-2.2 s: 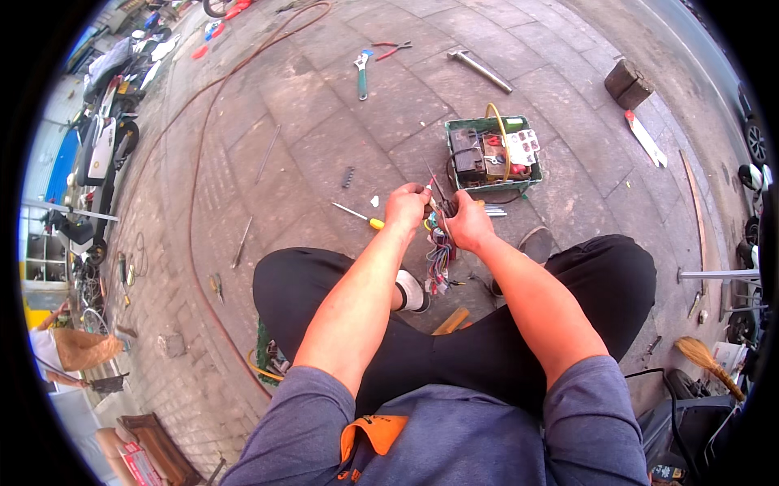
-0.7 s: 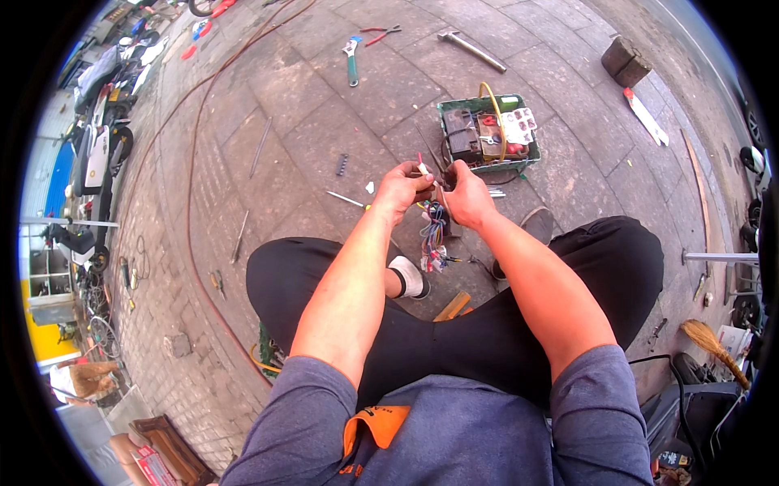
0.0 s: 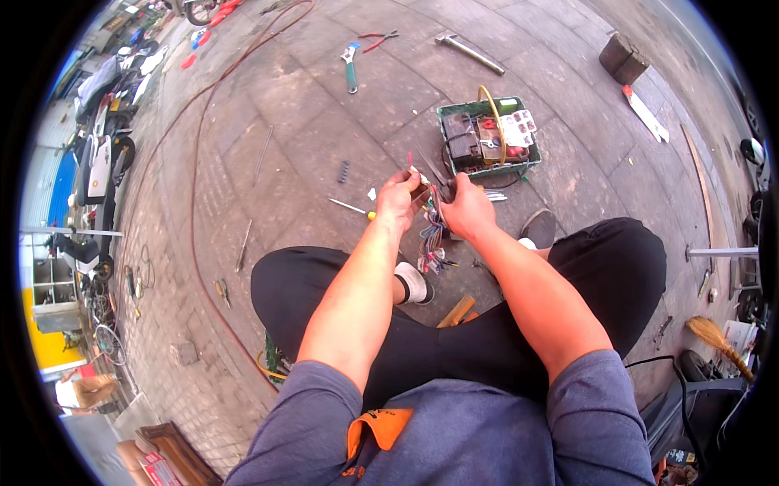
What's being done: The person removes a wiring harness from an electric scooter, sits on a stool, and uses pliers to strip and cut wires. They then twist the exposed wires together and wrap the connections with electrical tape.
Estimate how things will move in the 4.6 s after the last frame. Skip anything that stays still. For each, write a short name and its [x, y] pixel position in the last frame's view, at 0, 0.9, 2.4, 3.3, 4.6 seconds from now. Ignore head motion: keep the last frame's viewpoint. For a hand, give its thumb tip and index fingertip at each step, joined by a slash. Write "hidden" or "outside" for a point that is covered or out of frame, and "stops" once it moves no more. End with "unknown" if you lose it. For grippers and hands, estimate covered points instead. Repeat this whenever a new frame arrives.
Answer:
metal scissors: [443, 183] [439, 195] [432, 198] [440, 193] [457, 176]
left hand: [417, 172]/[419, 172] [412, 181]/[417, 173] [407, 179]/[413, 171] [404, 171]/[410, 171] [441, 198]/[452, 201]
right hand: [438, 198]/[460, 188] [442, 217]/[462, 199] [435, 217]/[455, 202] [435, 208]/[459, 198] [451, 191]/[462, 184]

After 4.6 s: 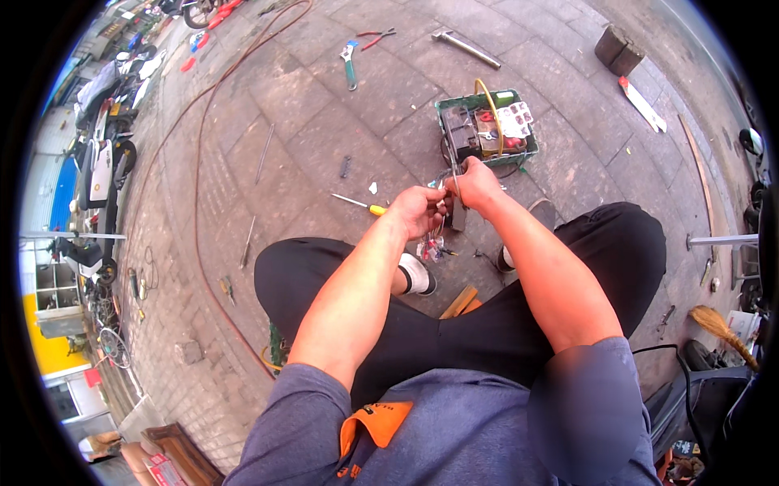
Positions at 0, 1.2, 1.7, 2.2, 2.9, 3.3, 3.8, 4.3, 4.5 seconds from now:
metal scissors: [455, 168] [465, 183] [469, 181] [473, 180] [472, 181] [469, 183] [470, 184] [467, 187] [462, 183]
controller with multicolored wiring harness: [441, 221] [410, 193] [405, 194] [404, 195] [409, 193] stops
left hand: [441, 188]/[451, 191] [446, 182]/[453, 166] [429, 169]/[444, 166] [430, 167]/[444, 168] [456, 179]/[459, 171] [454, 181]/[460, 173] stops
right hand: [450, 182]/[461, 175] [481, 205]/[492, 180] [491, 202]/[497, 177] [503, 194]/[500, 178] [491, 199]/[500, 180] [485, 202]/[499, 185] [485, 204]/[498, 184] [475, 205]/[493, 185] [479, 204]/[490, 189]

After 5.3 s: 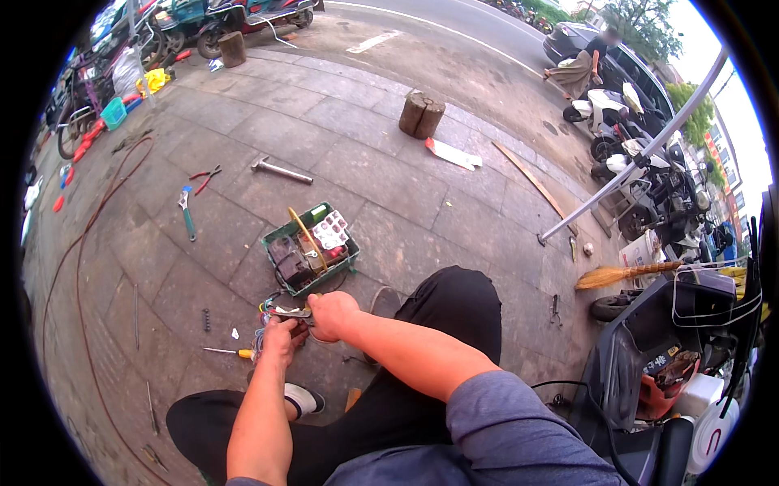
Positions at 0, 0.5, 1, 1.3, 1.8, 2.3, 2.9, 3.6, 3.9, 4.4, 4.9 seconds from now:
left hand: [295, 320]/[295, 312] [298, 320]/[297, 315] [290, 318]/[295, 313] [285, 317]/[291, 313] [284, 317]/[290, 311] [283, 316]/[289, 314] [281, 317]/[288, 316] [275, 313]/[280, 315] stops
right hand: [319, 325]/[321, 307] [325, 321]/[324, 310] [320, 323]/[323, 308] [312, 327]/[320, 306] [314, 326]/[322, 306] [314, 329]/[322, 311] [310, 334]/[321, 319] [305, 332]/[315, 314] [304, 329]/[314, 316] [294, 334]/[315, 339] [289, 329]/[313, 326]

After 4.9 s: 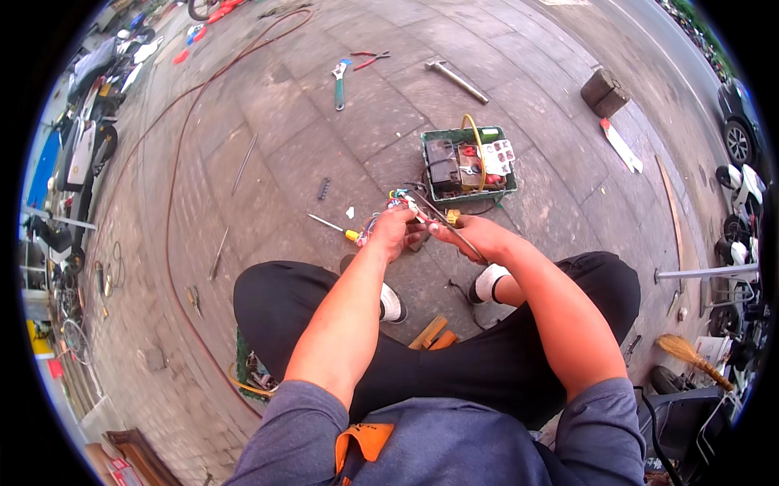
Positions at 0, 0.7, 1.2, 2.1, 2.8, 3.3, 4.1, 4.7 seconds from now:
metal scissors: [448, 226] [449, 228] [446, 228] [442, 231] [468, 227] [454, 292] [448, 305] [448, 305]
controller with multicolored wiring harness: [399, 210] [395, 213] [397, 211] [397, 218] [408, 225] [418, 223] [424, 219] [423, 227]
left hand: [415, 210]/[421, 209] [423, 212]/[426, 212] [423, 213]/[428, 213] [428, 226]/[432, 225] [424, 207]/[428, 208] [429, 210]/[430, 214] [431, 220]/[433, 219] [406, 231]/[394, 224]
right hand: [433, 232]/[453, 240] [441, 231]/[465, 259] [436, 246]/[467, 235] [431, 240]/[457, 234] [464, 246]/[487, 227] [454, 288]/[464, 277] [443, 222]/[450, 220] [447, 208]/[451, 206]

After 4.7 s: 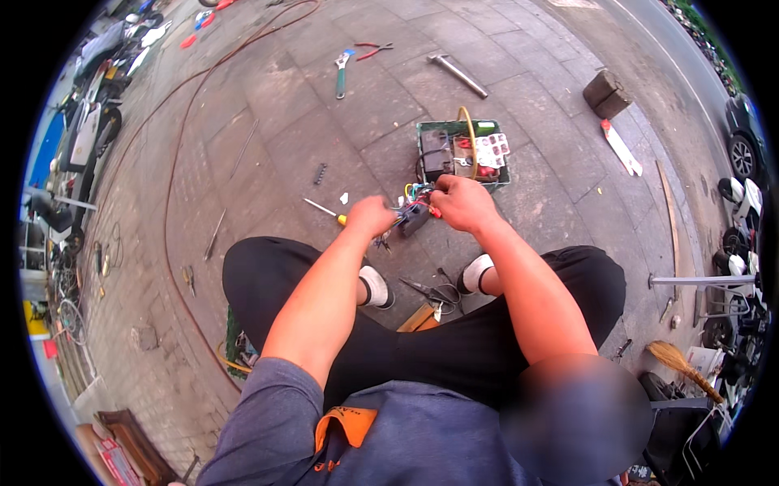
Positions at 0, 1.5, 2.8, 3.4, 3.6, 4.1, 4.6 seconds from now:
controller with multicolored wiring harness: [411, 214] [375, 202] [375, 253] [363, 226] [374, 220] [388, 225] [391, 254]
left hand: [395, 218]/[384, 212] [364, 146]/[373, 158] [400, 216]/[411, 210] [399, 223]/[390, 211] [402, 223]/[395, 212] [400, 212]/[402, 212] [409, 215]/[416, 226]
right hand: [433, 195]/[439, 194] [448, 218]/[441, 200] [436, 183]/[431, 193] [429, 183]/[424, 184] [437, 186]/[430, 180] [446, 177]/[435, 169] [429, 184]/[437, 190]

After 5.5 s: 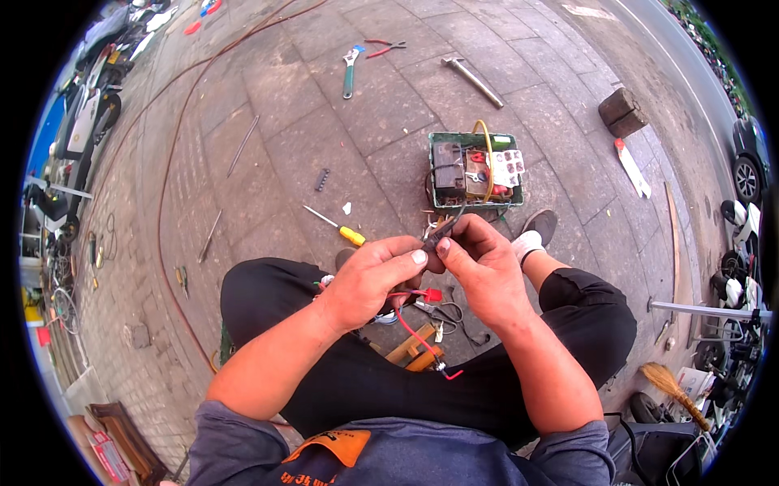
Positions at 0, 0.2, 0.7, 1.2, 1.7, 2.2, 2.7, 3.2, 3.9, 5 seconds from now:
controller with multicolored wiring harness: [404, 292] [404, 287] [407, 285] [405, 279] [394, 268] [389, 295] [386, 300] [391, 315] [442, 286] [418, 308]
left hand: [423, 255]/[438, 265] [427, 258]/[434, 257] [432, 265]/[443, 261] [429, 260]/[433, 255] [422, 266]/[418, 249] [413, 266]/[414, 260] [419, 274]/[418, 268] [416, 284]/[429, 290] [449, 275]/[438, 260] [426, 256]/[429, 271]
right hand: [441, 244]/[439, 244] [450, 236]/[443, 232] [459, 232]/[445, 223] [459, 236]/[446, 221] [449, 240]/[446, 229] [471, 232]/[465, 221] [462, 251]/[460, 240] [452, 275]/[452, 268] [500, 225]/[500, 224] [434, 252]/[436, 249]

